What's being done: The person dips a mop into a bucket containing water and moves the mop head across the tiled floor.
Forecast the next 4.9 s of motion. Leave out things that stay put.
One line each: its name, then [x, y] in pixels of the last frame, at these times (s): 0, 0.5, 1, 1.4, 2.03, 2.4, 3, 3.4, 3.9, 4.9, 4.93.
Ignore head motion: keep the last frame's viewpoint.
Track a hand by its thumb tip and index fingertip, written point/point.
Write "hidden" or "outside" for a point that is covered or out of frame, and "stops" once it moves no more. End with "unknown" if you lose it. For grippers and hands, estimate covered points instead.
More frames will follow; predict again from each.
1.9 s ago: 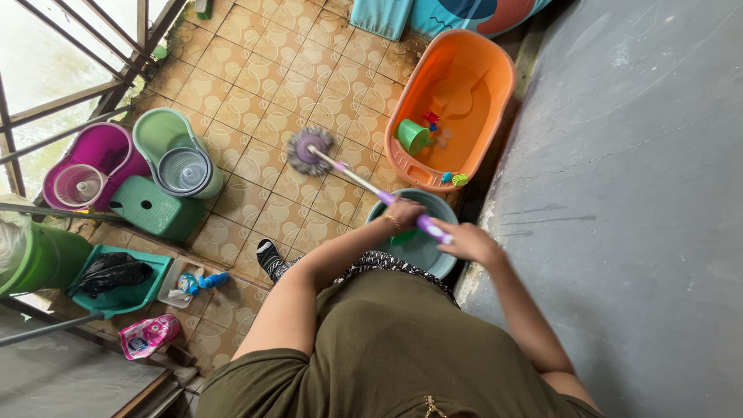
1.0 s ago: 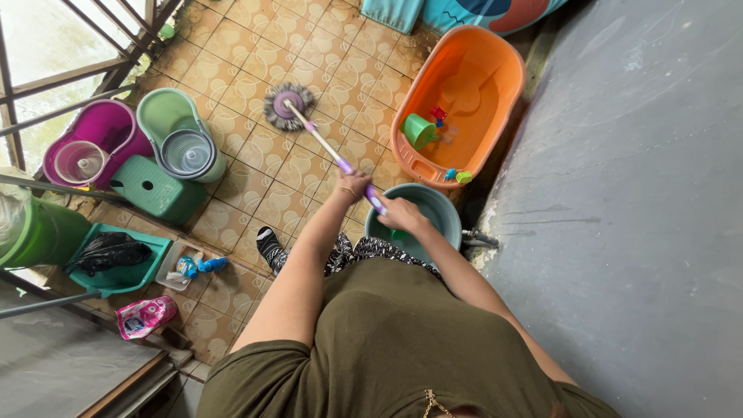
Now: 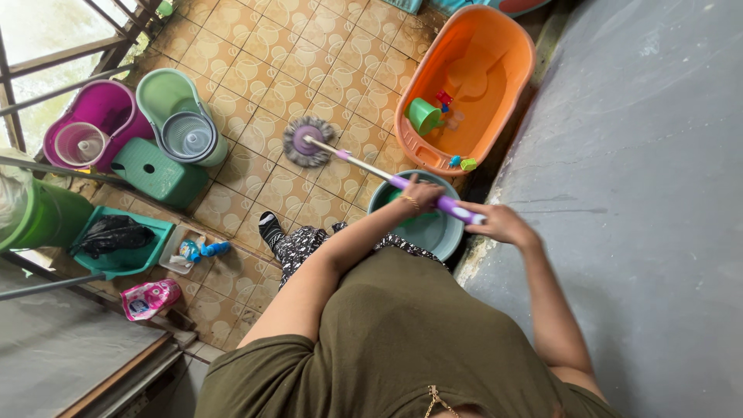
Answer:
spin mop with purple handle: [362, 165] [289, 123] [352, 155] [350, 155] [257, 91] [254, 88] [283, 112] [234, 79] [240, 88] [265, 67] [263, 65]
left hand: [434, 212]/[441, 197] [342, 164]/[348, 157] [430, 195]/[432, 184] [427, 199]/[431, 186] [309, 132]/[312, 126] [311, 134]/[316, 127] [359, 161]/[363, 149] [299, 121]/[301, 117] [301, 137]/[303, 132] [310, 123]/[313, 118] [306, 119]/[309, 113]
right hand: [466, 233]/[457, 206] [361, 191]/[354, 165] [458, 213]/[443, 186] [452, 214]/[444, 190] [317, 155]/[312, 132] [319, 163]/[311, 136] [369, 166]/[361, 140] [302, 141]/[296, 116] [305, 162]/[301, 135] [306, 141]/[309, 115] [302, 138]/[306, 112]

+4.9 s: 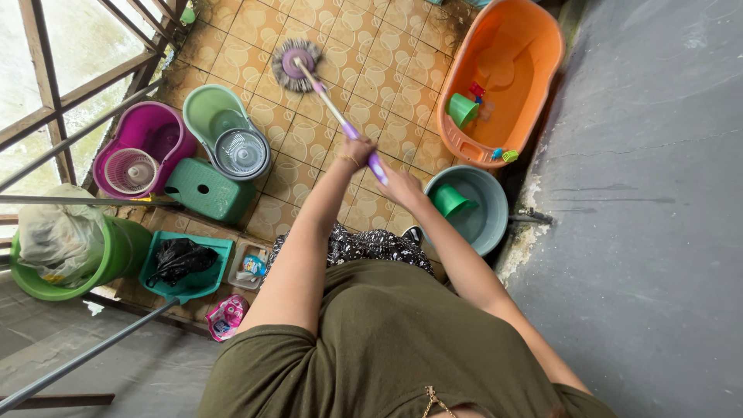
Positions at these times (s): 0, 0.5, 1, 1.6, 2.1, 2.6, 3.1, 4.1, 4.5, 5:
spin mop with purple handle: [330, 104] [348, 119] [400, 158] [358, 98] [417, 165] [411, 139] [407, 128] [445, 114] [432, 96] [383, 102]
left hand: [373, 156]/[376, 149] [395, 175]/[405, 166] [450, 216]/[460, 207] [382, 157]/[388, 147] [455, 238]/[468, 228] [441, 210]/[452, 202] [433, 201]/[445, 190] [448, 180]/[453, 176] [434, 159]/[442, 154] [406, 164]/[414, 159]
right hand: [378, 184]/[380, 155] [408, 206]/[411, 178] [473, 245]/[474, 215] [387, 188]/[390, 159] [475, 273]/[480, 241] [452, 240]/[460, 214] [441, 231]/[451, 204] [438, 206]/[454, 181] [426, 186]/[442, 160] [412, 198]/[417, 168]

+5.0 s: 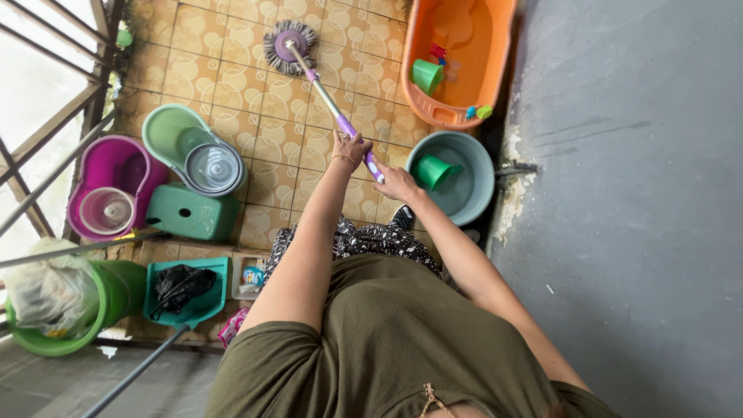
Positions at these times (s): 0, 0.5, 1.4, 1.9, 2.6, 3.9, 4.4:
spin mop with purple handle: [324, 94] [303, 117] [411, 199] [407, 233] [432, 253] [391, 229] [363, 214]
left hand: [364, 151]/[371, 145] [361, 166]/[367, 155] [491, 219]/[492, 209] [478, 254]/[481, 246] [494, 252]/[496, 240] [447, 236]/[446, 227] [417, 238]/[413, 225]
right hand: [375, 185]/[374, 153] [383, 198]/[372, 169] [541, 248]/[515, 222] [511, 281]/[493, 251] [540, 286]/[517, 256] [477, 264]/[457, 239] [433, 262]/[419, 238]

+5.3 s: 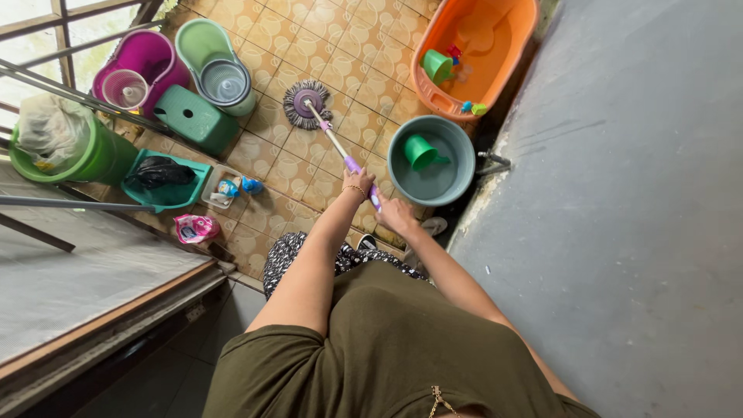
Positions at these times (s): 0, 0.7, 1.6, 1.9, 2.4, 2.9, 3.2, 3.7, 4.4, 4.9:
spin mop with purple handle: [334, 140] [407, 188] [393, 185] [399, 200] [353, 152] [379, 177] [402, 203] [378, 185] [373, 185] [355, 195]
left hand: [371, 191]/[375, 178] [450, 233]/[457, 230] [440, 242]/[443, 229] [445, 254]/[449, 244] [387, 196]/[390, 187] [430, 229]/[432, 214] [454, 244]/[456, 232] [430, 231]/[433, 220] [432, 231]/[433, 219] [419, 238]/[423, 227]
right hand: [380, 213]/[378, 186] [471, 263]/[471, 236] [449, 269]/[444, 238] [468, 276]/[464, 249] [394, 222]/[389, 197] [437, 247]/[432, 220] [475, 266]/[469, 238] [439, 250]/[435, 225] [449, 252]/[439, 225] [436, 257]/[427, 233]

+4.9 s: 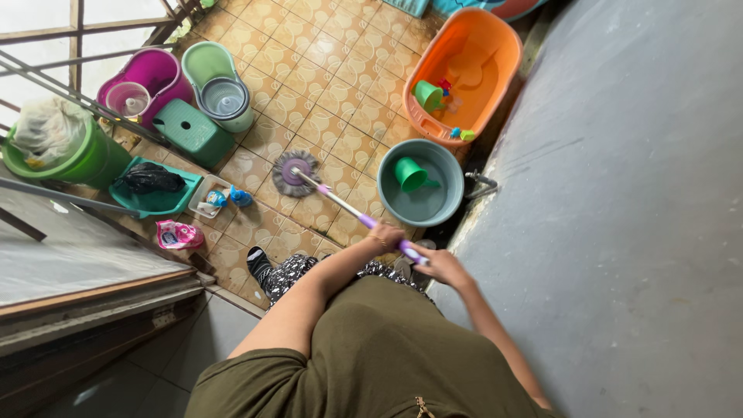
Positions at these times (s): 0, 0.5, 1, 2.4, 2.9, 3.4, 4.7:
spin mop with purple handle: [340, 202] [313, 189] [385, 213] [357, 178] [381, 192] [349, 139] [363, 128]
left hand: [400, 250]/[404, 240] [361, 228]/[366, 218] [442, 253]/[450, 239] [405, 227]/[407, 220] [417, 248]/[425, 245] [374, 185]/[379, 181] [380, 180]/[386, 176]
right hand: [415, 268]/[407, 244] [372, 249]/[364, 225] [463, 267]/[457, 242] [413, 245]/[413, 218] [429, 265]/[432, 241] [370, 209]/[378, 184] [375, 200]/[382, 175]

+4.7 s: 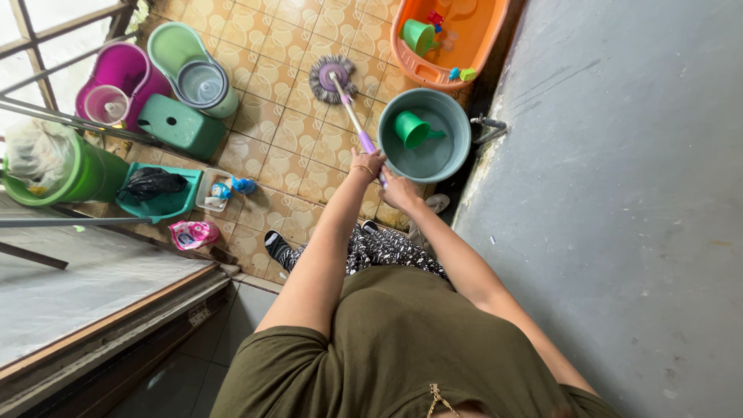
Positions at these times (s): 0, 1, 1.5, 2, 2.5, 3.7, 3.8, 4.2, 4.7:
spin mop with purple handle: [353, 115] [364, 160] [337, 140] [382, 183] [351, 156] [402, 177] [400, 172] [372, 143] [401, 179]
left hand: [382, 165]/[388, 159] [413, 213]/[416, 201] [375, 184]/[379, 176] [441, 232]/[444, 217] [403, 199]/[404, 191] [444, 223]/[448, 214] [439, 217]/[444, 207] [396, 191]/[403, 177] [446, 237]/[451, 220]
right hand: [381, 190]/[383, 161] [425, 228]/[429, 200] [377, 205]/[380, 180] [456, 250]/[461, 221] [406, 218]/[412, 199] [452, 249]/[454, 224] [443, 241]/[445, 215] [393, 211]/[405, 194] [451, 256]/[458, 228]

